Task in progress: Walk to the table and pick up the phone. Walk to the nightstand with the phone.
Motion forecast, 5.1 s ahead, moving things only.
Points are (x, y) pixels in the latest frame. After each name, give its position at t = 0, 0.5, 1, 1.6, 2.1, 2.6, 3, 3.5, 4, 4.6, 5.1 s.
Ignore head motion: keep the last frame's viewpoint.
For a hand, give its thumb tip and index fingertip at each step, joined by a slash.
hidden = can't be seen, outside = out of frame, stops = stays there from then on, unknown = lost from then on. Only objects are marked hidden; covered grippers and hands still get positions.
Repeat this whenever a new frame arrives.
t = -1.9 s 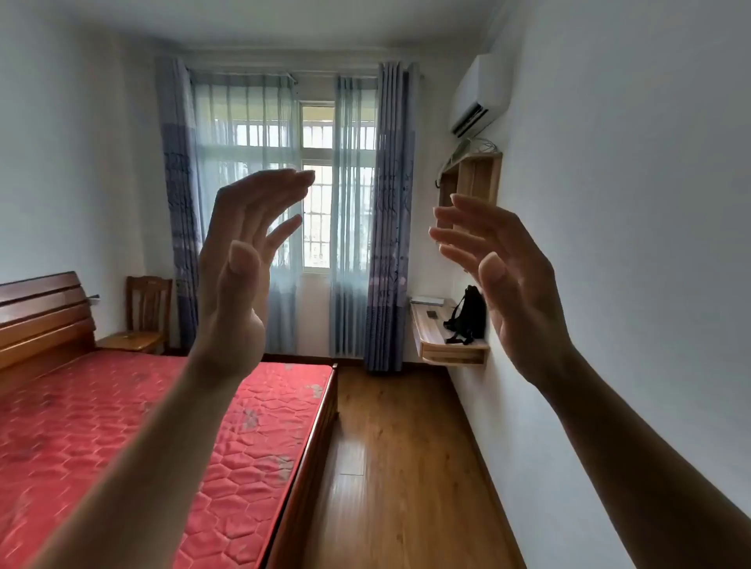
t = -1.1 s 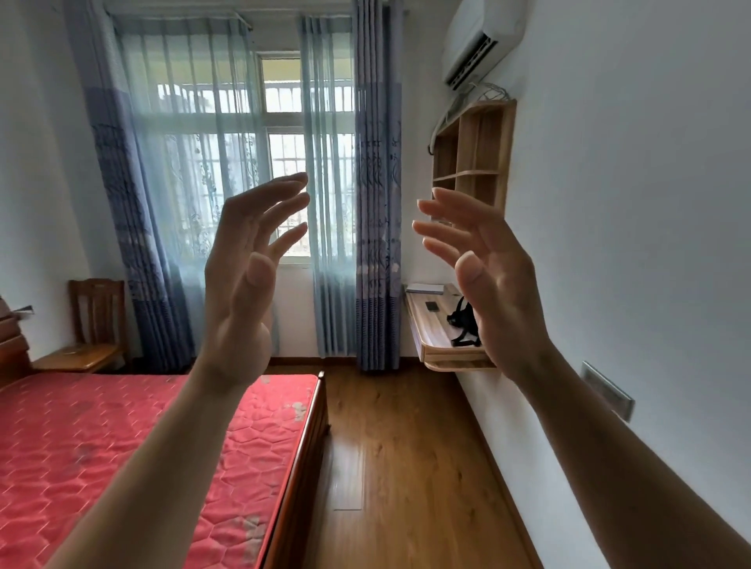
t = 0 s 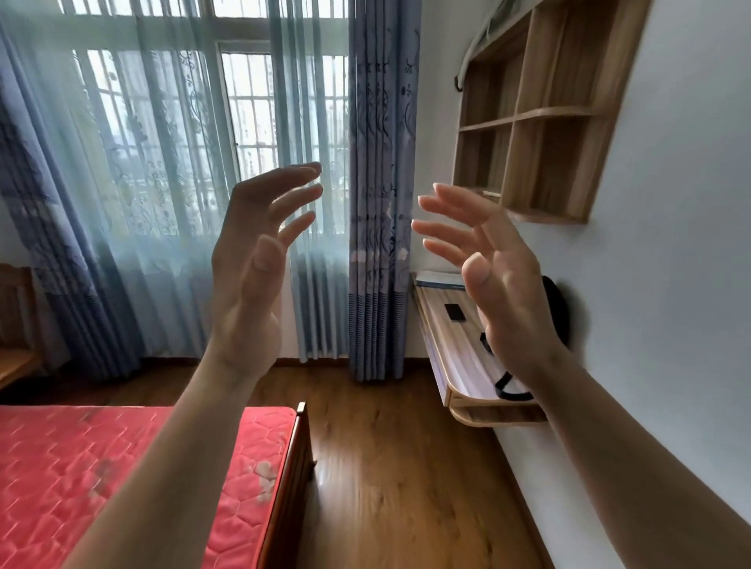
black smartphone: (454, 312) (454, 312) (454, 312) (454, 312) (454, 312) (454, 312) (454, 312) (454, 312) (451, 305) (400, 226) (317, 206)
left hand: (279, 216)/(300, 172) (387, 188)/(386, 177) (405, 177)/(406, 171) (389, 182)/(395, 179) (423, 199)/(430, 199) (444, 224)/(451, 229) (450, 256)/(455, 264) (446, 293)/(444, 301) (451, 303)/(452, 301) (394, 222)/(400, 222) (309, 203)/(314, 196)
right hand: (468, 242)/(433, 190) (451, 206)/(439, 189) (450, 191)/(440, 181) (416, 191)/(419, 189) (440, 205)/(446, 205) (458, 226)/(465, 230) (460, 253)/(465, 259) (459, 292)/(463, 299) (455, 302)/(458, 303) (405, 222)/(402, 221) (321, 203)/(316, 203)

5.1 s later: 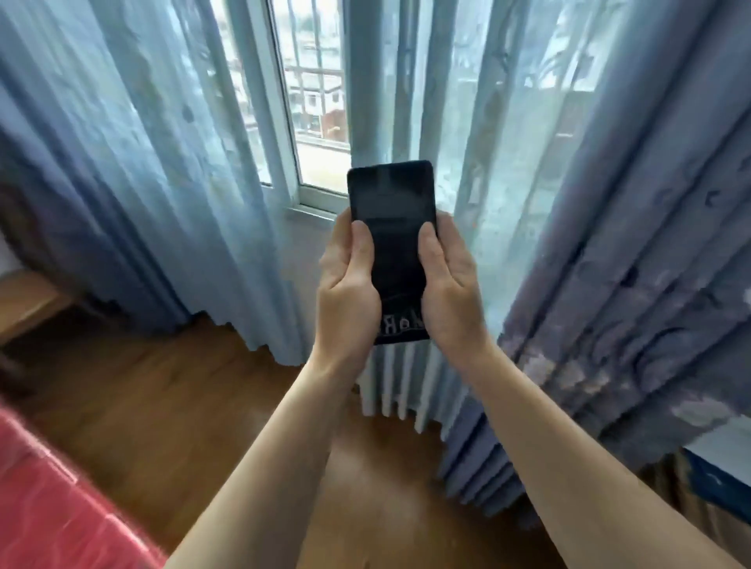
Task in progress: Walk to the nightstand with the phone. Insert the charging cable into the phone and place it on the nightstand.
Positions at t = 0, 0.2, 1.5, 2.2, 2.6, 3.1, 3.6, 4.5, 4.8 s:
black smartphone: (394, 252) (281, 234) outside outside outside outside outside outside outside
left hand: (360, 221)/(391, 195) (245, 212)/(261, 185) outside outside outside outside outside outside outside
right hand: (423, 227)/(400, 223) (305, 211)/(282, 211) outside outside outside outside outside outside outside

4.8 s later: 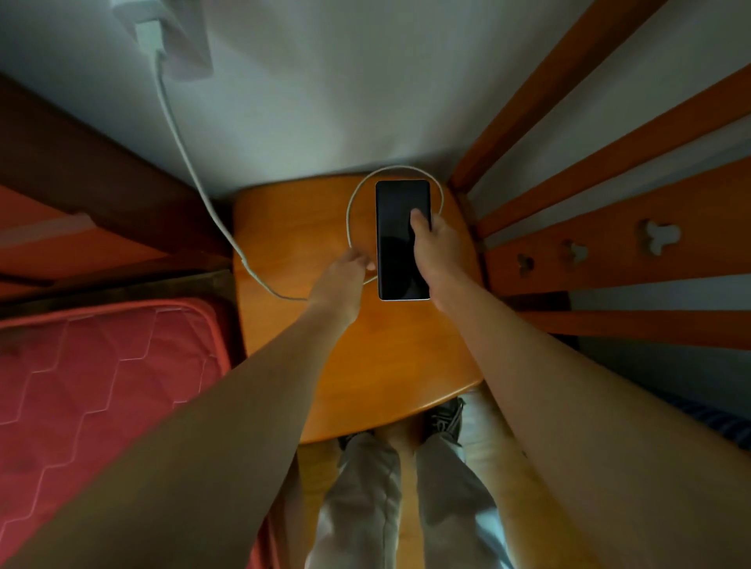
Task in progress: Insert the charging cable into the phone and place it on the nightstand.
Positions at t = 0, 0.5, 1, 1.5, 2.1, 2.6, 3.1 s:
black smartphone: (402, 241) (404, 231) (437, 178) (448, 171) (433, 183) (430, 211) (398, 256)
white charging cable: (299, 299) (286, 311) (306, 378) (283, 383) (298, 411) (290, 333) (304, 349)
left hand: (348, 288)/(372, 260) (348, 283)/(364, 281) (403, 265)/(409, 258) (401, 265)/(394, 243) (395, 274)/(393, 264) (413, 286)/(380, 238) (378, 268)/(370, 256)
right hand: (415, 211)/(404, 218) (417, 203)/(405, 210) (463, 155)/(447, 161) (478, 152)/(463, 163) (463, 164)/(450, 168) (449, 190)/(441, 188) (400, 256)/(400, 233)

